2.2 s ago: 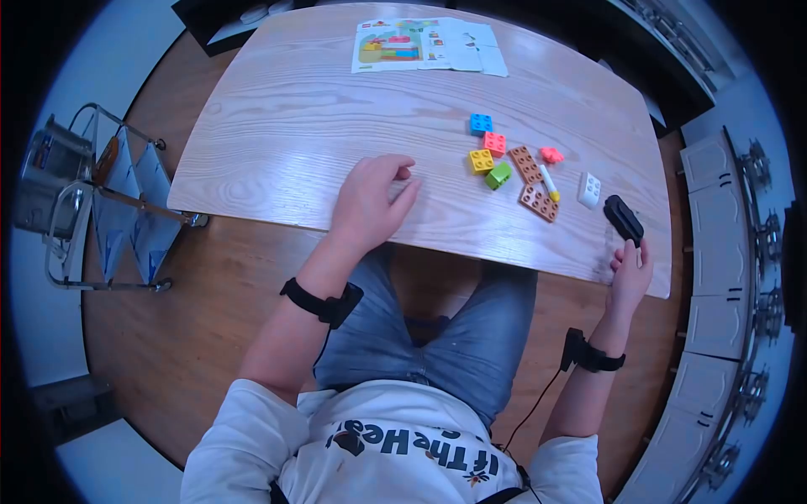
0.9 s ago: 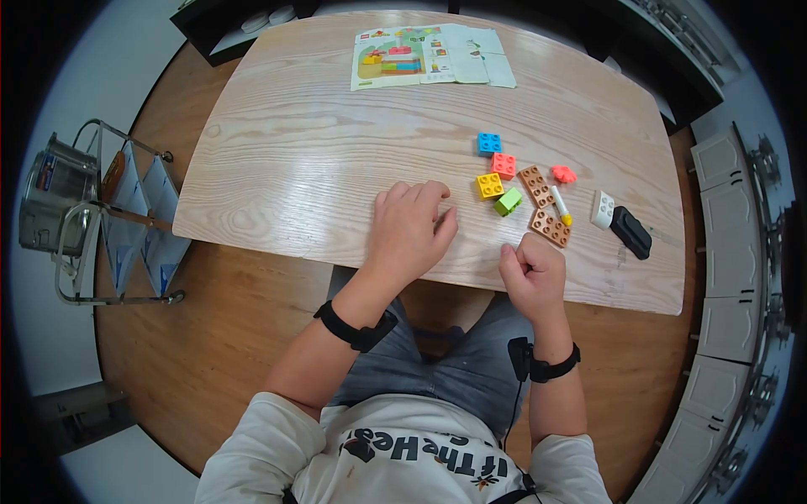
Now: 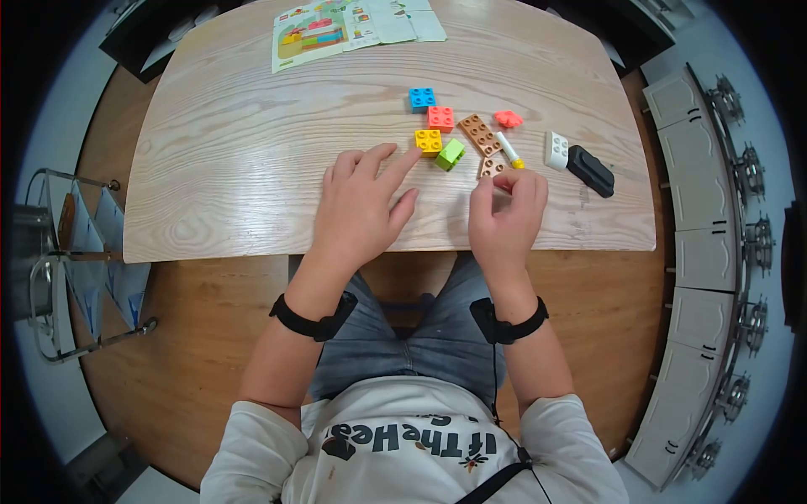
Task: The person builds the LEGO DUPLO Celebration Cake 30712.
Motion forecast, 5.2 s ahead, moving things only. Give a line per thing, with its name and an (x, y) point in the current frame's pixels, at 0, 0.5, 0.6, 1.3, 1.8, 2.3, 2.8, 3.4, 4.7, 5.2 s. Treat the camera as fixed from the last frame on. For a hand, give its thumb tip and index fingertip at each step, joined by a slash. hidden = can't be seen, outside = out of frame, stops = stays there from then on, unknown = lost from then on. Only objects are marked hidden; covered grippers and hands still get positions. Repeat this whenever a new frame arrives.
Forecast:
brown 2x4 DUPLO plate: (493, 171) (451, 182) (442, 185) (426, 191) (420, 194) (426, 196) (440, 197) (428, 196) (425, 200) (404, 196)
blue 2x2 DUPLO brick: (422, 100) (422, 100) (422, 100) (422, 100) (422, 100) (422, 100) (403, 97) (405, 177) (410, 191) (414, 188)
left hand: (408, 191)/(417, 151) (415, 202)/(434, 171) (412, 200)/(431, 168) (418, 203)/(413, 177) (418, 209)/(410, 176) (402, 129)/(398, 100) (409, 107)/(412, 84) (416, 193)/(400, 162) (406, 210)/(408, 165) (408, 210)/(409, 163)
right hand: (485, 179)/(493, 186) (449, 197)/(457, 196) (437, 216)/(441, 209) (444, 197)/(448, 195) (439, 199)/(442, 186) (454, 194)/(457, 188) (461, 198)/(467, 200) (420, 202)/(423, 155) (411, 207)/(415, 175) (418, 194)/(422, 171)

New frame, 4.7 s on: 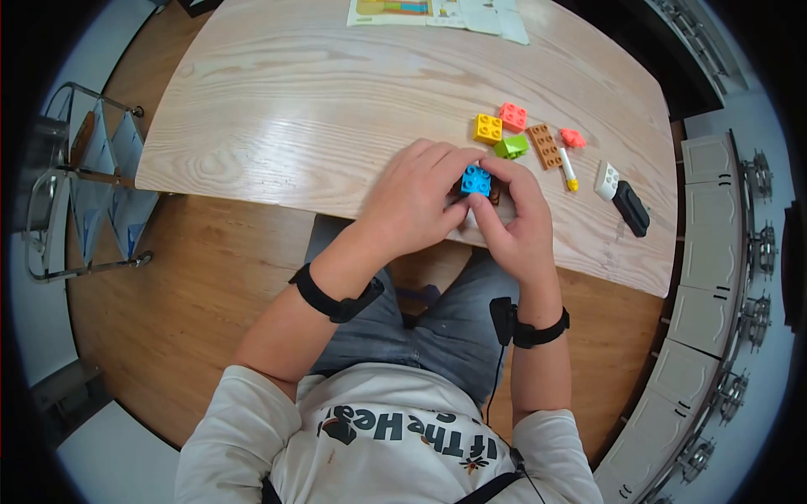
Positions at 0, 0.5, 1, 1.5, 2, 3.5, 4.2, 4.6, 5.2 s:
brown 2x4 DUPLO plate: (489, 194) (468, 185) (470, 186) (473, 187) (475, 188) hidden hidden hidden hidden
coral 2x2 DUPLO brick: (513, 117) (513, 117) (513, 117) (513, 117) (513, 117) (520, 142) (479, 185) stops
right hand: (472, 197)/(485, 167) (482, 186)/(491, 165) (480, 187)/(487, 164) (479, 188)/(486, 164) (480, 191)/(491, 168) (509, 150)/(512, 131) (478, 201)/(475, 166) (486, 197)/(476, 165) (489, 192)/(488, 164)

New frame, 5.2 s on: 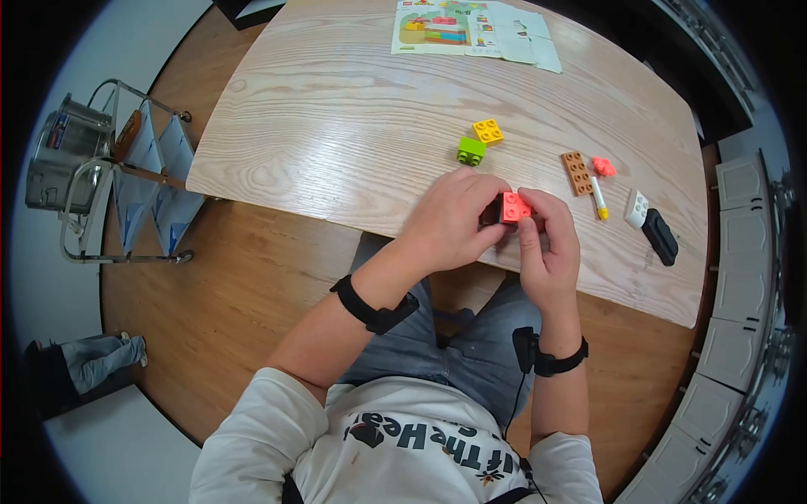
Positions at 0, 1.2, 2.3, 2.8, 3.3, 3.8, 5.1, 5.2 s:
lime green 2x2 DUPLO brick: (470, 151) (476, 153) (470, 167) (513, 191) (516, 200) (532, 206) stops
left hand: (497, 230)/(503, 193) (468, 192)/(473, 141) (482, 184)/(473, 154) (510, 199)/(508, 175) (518, 220)/(514, 192) (506, 226)/(519, 194) (507, 230)/(528, 170) (510, 230)/(530, 169)
right hand: (521, 219)/(520, 192) (519, 224)/(526, 207) (515, 228)/(523, 205) (500, 226)/(525, 188) (510, 223)/(528, 190) (514, 223)/(528, 194) (525, 216)/(541, 177) (524, 217)/(544, 177)

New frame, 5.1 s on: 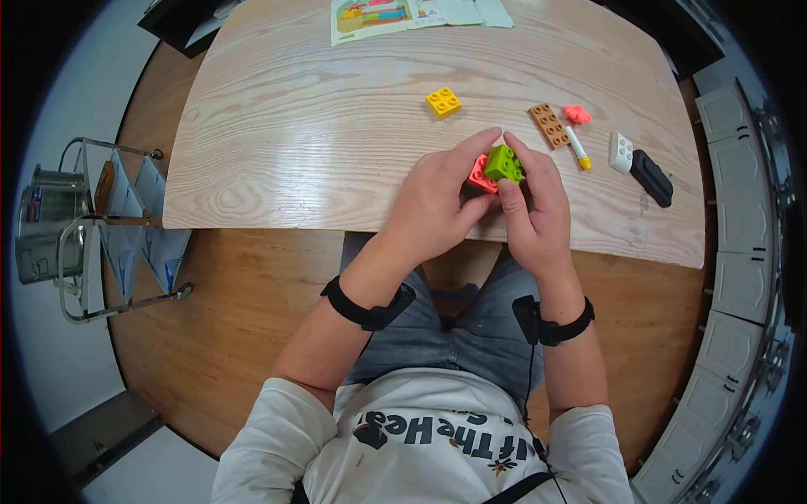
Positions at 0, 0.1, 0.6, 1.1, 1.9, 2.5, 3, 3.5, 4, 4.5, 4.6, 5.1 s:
coral 2x2 DUPLO brick: (483, 174) (481, 176) (482, 186) (486, 189) (480, 180) (480, 180) (479, 184) (478, 180) (478, 182) (480, 190) stops
lime green 2x2 DUPLO brick: (503, 164) (502, 165) (499, 171) (495, 172) (496, 166) (497, 167) (497, 171) (495, 173) stops
left hand: (483, 200)/(492, 132) (486, 199)/(493, 131) (487, 202)/(497, 134) (488, 198)/(495, 135) (486, 193)/(484, 138) (486, 195)/(485, 144) (483, 197)/(488, 147) (496, 200)/(494, 152) (488, 197)/(493, 153) (495, 202)/(488, 167) stops
right hand: (497, 182)/(506, 136) (496, 183)/(509, 136) (492, 186)/(500, 149) (504, 181)/(498, 148) (511, 179)/(506, 146) (510, 176)/(507, 148) (507, 179)/(506, 153) (506, 179)/(507, 153) (505, 180)/(507, 156) (505, 178)/(506, 160) stops

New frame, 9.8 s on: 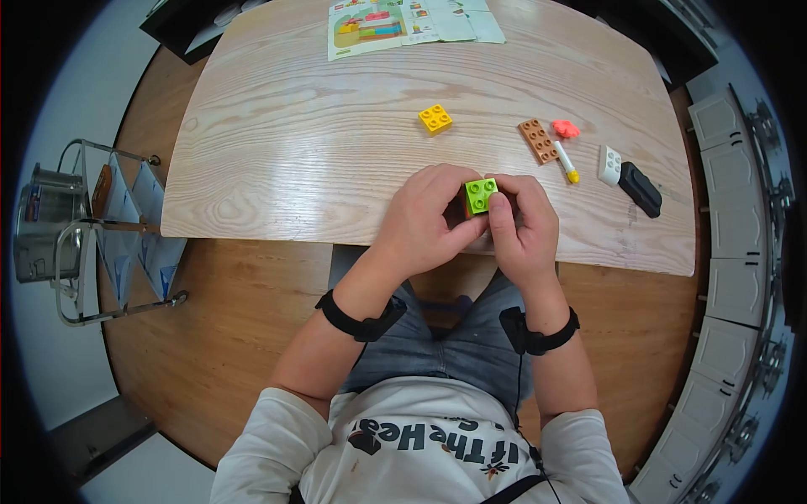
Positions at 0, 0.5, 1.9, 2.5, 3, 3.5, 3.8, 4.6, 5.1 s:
yellow 2x2 DUPLO brick: (434, 120) (434, 120) (428, 152) (421, 153) (432, 155) (433, 152) (421, 146) (439, 147) (457, 165)
left hand: (482, 220)/(477, 181) (479, 217)/(475, 169) (433, 162)/(428, 133) (430, 162)/(426, 120) (450, 165)/(440, 125) (460, 173)/(437, 128) (448, 160)/(421, 117) (453, 167)/(439, 118) (468, 194)/(460, 142)

